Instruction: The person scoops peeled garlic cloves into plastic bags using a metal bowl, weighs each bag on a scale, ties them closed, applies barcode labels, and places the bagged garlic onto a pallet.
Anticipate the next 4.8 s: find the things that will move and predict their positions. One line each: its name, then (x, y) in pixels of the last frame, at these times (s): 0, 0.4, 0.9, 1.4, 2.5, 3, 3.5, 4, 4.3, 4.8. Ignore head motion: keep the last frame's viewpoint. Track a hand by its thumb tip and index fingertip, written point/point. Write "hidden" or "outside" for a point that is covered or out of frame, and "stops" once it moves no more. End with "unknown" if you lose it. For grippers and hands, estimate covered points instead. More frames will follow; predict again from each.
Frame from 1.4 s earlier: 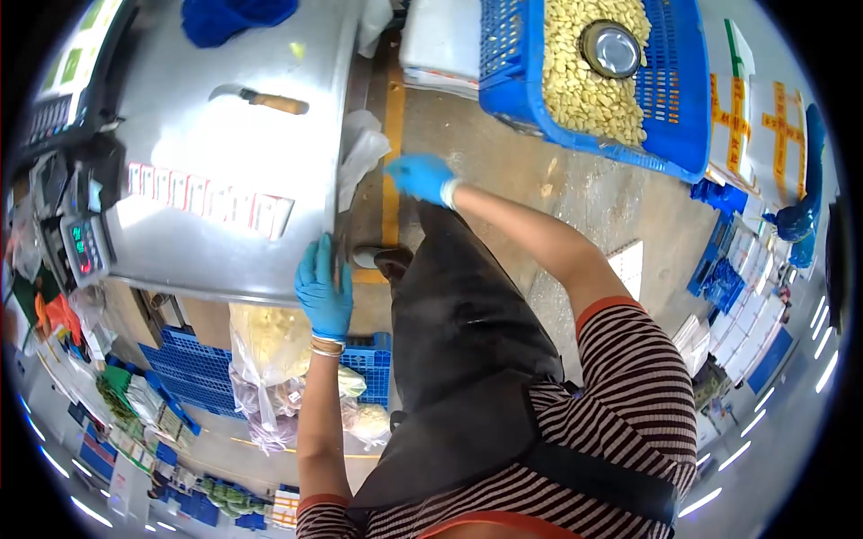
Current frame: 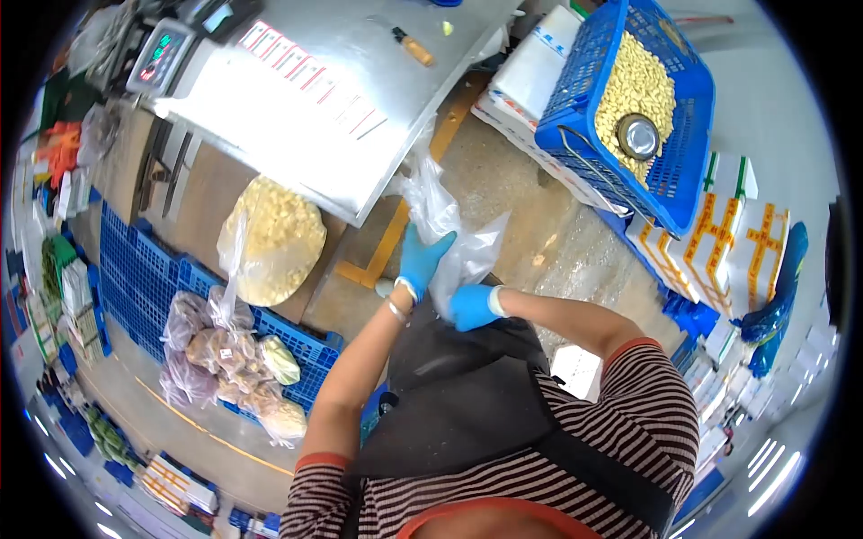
clear plastic bag: (448, 236) (364, 283) (317, 377) (312, 389) (187, 344) (229, 228) (221, 270) (218, 310) (214, 309) (181, 329)
bag of peeled garlic: (271, 243) (271, 243) (271, 243) (271, 243) (270, 295) (276, 299) (255, 288) (233, 278) (217, 299) (186, 325)
left hand: (448, 237)/(428, 224) (374, 333)/(352, 317) (285, 429)/(278, 415) (290, 408)/(266, 397) (188, 347)/(183, 339) (249, 300)/(246, 293) (289, 350)/(284, 346) (195, 410)/(197, 401) (181, 394)/(181, 374) (172, 413)/(155, 388)
right hand: (462, 320)/(465, 316) (407, 324)/(402, 324) (316, 322)/(309, 326) (299, 413)/(306, 405) (248, 315)/(252, 310) (247, 337)/(250, 327) (214, 290)/(216, 284) (205, 293)/(208, 287) (195, 270)/(183, 233) (151, 306)/(159, 312)

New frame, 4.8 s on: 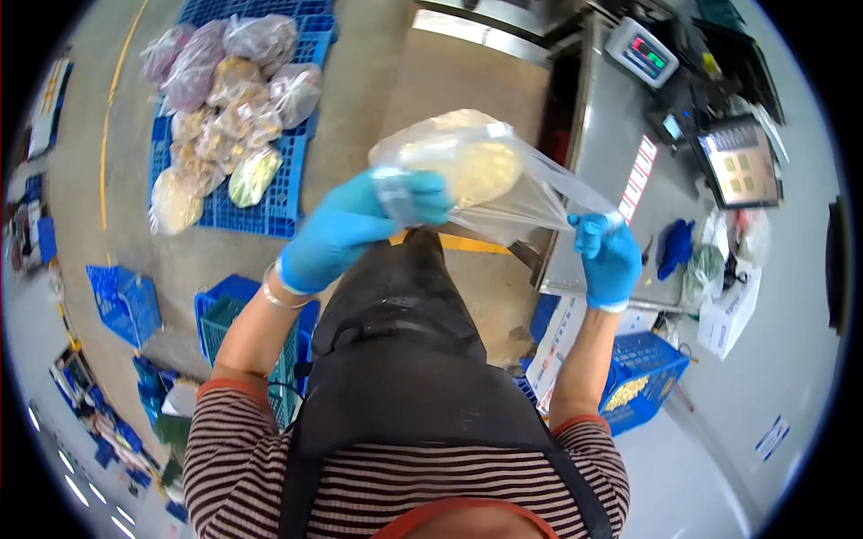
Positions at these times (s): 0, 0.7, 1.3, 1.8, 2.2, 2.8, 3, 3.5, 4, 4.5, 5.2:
clear plastic bag: (472, 172) (443, 171) (439, 169) (450, 162) (441, 172) (451, 173) (451, 173) (451, 173) (451, 173) (451, 173) (436, 168)
bag of peeled garlic: (452, 159) (434, 162) (433, 162) (450, 156) (445, 167) (453, 169) (453, 169) (453, 169) (453, 169) (453, 169) (435, 163)
strip of red-bordered barcode labels: (638, 178) (638, 178) (638, 178) (638, 178) (638, 178) (638, 178) (638, 178) (626, 218) (628, 218) (624, 225) (624, 225)
left hand: (397, 225)/(433, 176) (448, 242)/(447, 232) (446, 232)/(446, 221) (470, 211)/(484, 190) (426, 224)/(414, 219) (531, 261)/(541, 248) (577, 282)/(579, 270) (595, 268)/(589, 264) (597, 267)/(592, 267) (487, 195)/(489, 160) (473, 209)/(472, 203)
right hand: (600, 228)/(584, 228) (522, 163)/(516, 162) (526, 173)/(518, 177) (476, 217)/(478, 206) (505, 181)/(502, 176) (575, 255)/(590, 232) (604, 281)/(621, 265) (610, 282)/(615, 272) (611, 264)/(605, 261) (607, 188)/(607, 172) (478, 120)/(486, 118)

